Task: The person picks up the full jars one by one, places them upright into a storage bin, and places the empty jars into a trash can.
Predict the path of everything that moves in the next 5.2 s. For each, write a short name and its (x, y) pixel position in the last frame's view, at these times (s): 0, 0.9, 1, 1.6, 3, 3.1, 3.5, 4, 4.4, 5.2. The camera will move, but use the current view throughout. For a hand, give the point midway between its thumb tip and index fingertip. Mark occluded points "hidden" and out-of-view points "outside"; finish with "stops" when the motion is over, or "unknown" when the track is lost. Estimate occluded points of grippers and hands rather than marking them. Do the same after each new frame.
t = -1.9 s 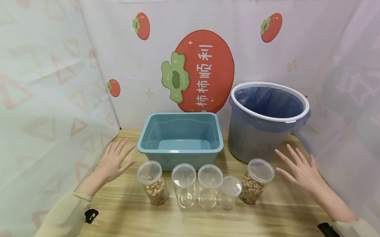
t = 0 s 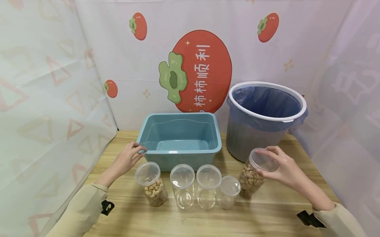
clear lidded jar of nuts: (256, 172) (252, 141) (250, 137) (228, 121) (205, 131) (204, 132) (203, 134) (203, 137) stops
right hand: (259, 163) (255, 127) (253, 122) (229, 100) (200, 117) (199, 119) (197, 124) (198, 128) stops

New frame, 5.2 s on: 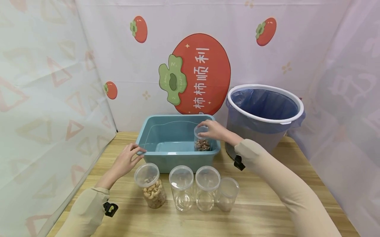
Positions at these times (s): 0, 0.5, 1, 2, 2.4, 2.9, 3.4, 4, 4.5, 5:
clear lidded jar of nuts: (151, 186) (151, 186) (151, 186) (151, 186) (151, 186) (151, 186) (151, 187) (151, 187) (151, 176) (154, 167)
right hand: (198, 131) (193, 133) (183, 141) (155, 167) (150, 168) (146, 172) (143, 174) (142, 174) (145, 164) (148, 152)

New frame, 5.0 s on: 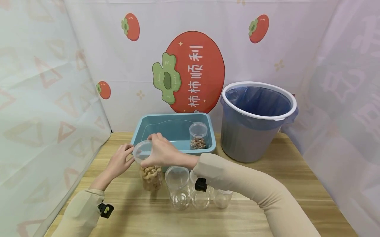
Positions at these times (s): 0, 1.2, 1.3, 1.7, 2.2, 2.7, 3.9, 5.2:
clear lidded jar of nuts: (149, 167) (156, 134) (158, 130) (167, 122) (173, 128) (175, 135) (175, 142) (177, 141)
left hand: (135, 154) (138, 156) (138, 155) (138, 155) (137, 155) (138, 156) (138, 156) (143, 154)
right hand: (143, 153) (155, 109) (156, 106) (165, 100) (170, 111) (171, 123) (172, 138) (188, 132)

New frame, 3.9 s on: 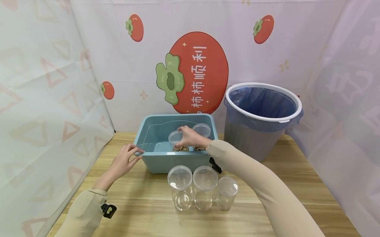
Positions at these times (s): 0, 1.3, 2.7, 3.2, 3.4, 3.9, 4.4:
large empty clear lidded jar: (181, 188) (181, 188) (181, 188) (182, 188) (181, 188) (178, 186) (169, 166)
left hand: (141, 156) (146, 154) (180, 182) (182, 182) (182, 183) (178, 178) (168, 158)
right hand: (175, 139) (191, 133) (267, 118) stops

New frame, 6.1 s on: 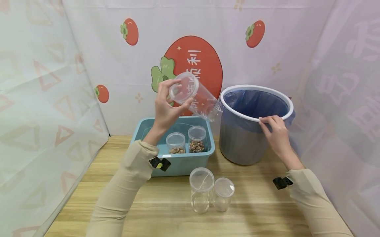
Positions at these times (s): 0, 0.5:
large empty clear lidded jar: (197, 97) (213, 87)
left hand: (186, 89) (204, 81)

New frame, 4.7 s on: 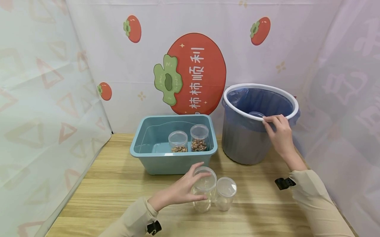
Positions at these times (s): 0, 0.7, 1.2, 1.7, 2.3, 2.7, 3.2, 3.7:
large empty clear lidded jar: (203, 189) (202, 188) (200, 178) (201, 165) (205, 148) (208, 135) (209, 115) (212, 98)
left hand: (210, 187) (210, 185) (208, 174) (207, 160) (207, 138) (204, 123) (201, 104) (200, 86)

